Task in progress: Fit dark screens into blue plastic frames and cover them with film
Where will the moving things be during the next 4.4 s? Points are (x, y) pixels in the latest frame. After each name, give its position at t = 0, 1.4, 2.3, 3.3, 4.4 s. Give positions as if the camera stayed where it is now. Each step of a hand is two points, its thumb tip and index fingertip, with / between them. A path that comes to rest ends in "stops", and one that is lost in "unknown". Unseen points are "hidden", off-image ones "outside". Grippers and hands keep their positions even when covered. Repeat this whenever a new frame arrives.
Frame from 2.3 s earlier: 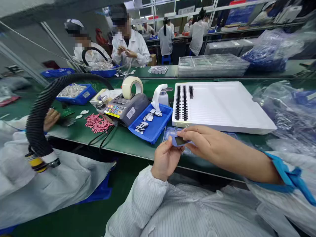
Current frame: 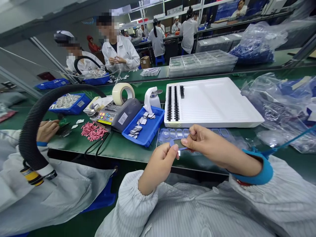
left hand: (177, 143)/(176, 158) (185, 94)/(184, 90) (239, 103)/(232, 109) (229, 118)/(232, 110) (239, 129)/(232, 120)

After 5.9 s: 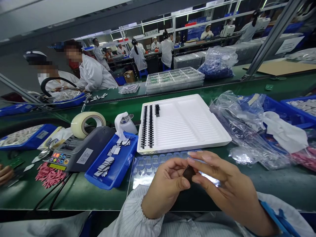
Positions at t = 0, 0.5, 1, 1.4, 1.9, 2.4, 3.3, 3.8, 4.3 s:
dark square screen: (189, 174) (191, 176) (186, 168) (193, 167) (196, 186) (191, 189) (197, 187) (195, 185) (193, 179)
left hand: (192, 183)/(193, 165) (195, 187)/(193, 169) (184, 166)/(187, 161) (198, 172)/(189, 160) (186, 183)/(185, 156) (191, 204)/(181, 159) (203, 205)/(178, 162) (200, 201)/(177, 160) (197, 193)/(176, 157)
right hand: (198, 175)/(198, 159) (202, 176)/(213, 167) (244, 158)/(255, 159) (227, 165)/(237, 152) (202, 200)/(216, 165) (205, 194)/(219, 165) (207, 177)/(208, 186) (203, 188)/(214, 174) (213, 198)/(229, 200)

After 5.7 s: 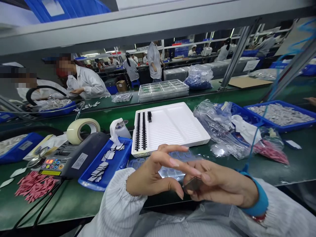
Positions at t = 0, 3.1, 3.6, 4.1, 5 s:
dark square screen: (193, 184) hidden (135, 233) (148, 205) (140, 222)
blue plastic frame: hidden hidden outside (118, 212) (140, 215)

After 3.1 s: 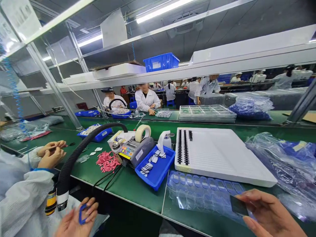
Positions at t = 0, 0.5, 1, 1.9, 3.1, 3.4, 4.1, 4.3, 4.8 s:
dark square screen: hidden (218, 212) (223, 200) (217, 209) outside outside (63, 222) (72, 216) outside
blue plastic frame: hidden (196, 208) (190, 197) (207, 209) outside outside outside outside outside

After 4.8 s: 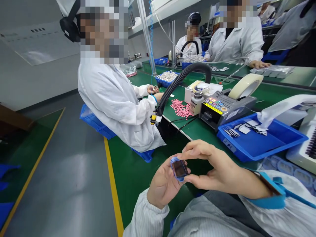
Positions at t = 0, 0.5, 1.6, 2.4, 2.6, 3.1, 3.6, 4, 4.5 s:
dark square screen: (180, 169) (187, 169) (229, 170) (265, 172) (262, 169) (269, 172) (313, 194) outside outside
blue plastic frame: (178, 169) (186, 171) (229, 170) (266, 173) (263, 170) (270, 173) (315, 196) outside outside
white square film pad: hidden hidden hidden hidden (245, 127) (270, 131) outside outside outside
left hand: (173, 168)/(179, 158) (182, 171)/(188, 159) (223, 169)/(228, 152) (263, 171)/(260, 152) (260, 170)/(263, 154) (264, 172)/(277, 170) (304, 195)/outside (313, 206)/outside outside
right hand: (188, 177)/(187, 157) (197, 176)/(192, 158) (260, 193)/(269, 158) unknown

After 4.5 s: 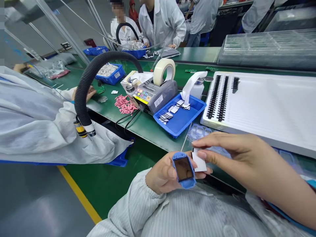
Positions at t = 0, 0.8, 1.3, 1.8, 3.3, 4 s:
dark square screen: (183, 169) (201, 180) (212, 184) (213, 184) (212, 160) (231, 165)
blue plastic frame: (184, 170) (201, 181) (212, 184) (213, 184) (213, 162) (231, 167)
white square film pad: (199, 160) (214, 168) (225, 170) (228, 170) (233, 158) (260, 166)
left hand: (174, 173)/(193, 166) (198, 189)/(216, 183) (211, 196)/(229, 186) (213, 199)/(228, 186) (203, 158)/(222, 161) (214, 160)/(252, 168)
right hand: (200, 153)/(193, 152) (215, 160)/(225, 149) (228, 164)/(241, 156) (232, 167)/(246, 157) outside (283, 211)/(279, 230)

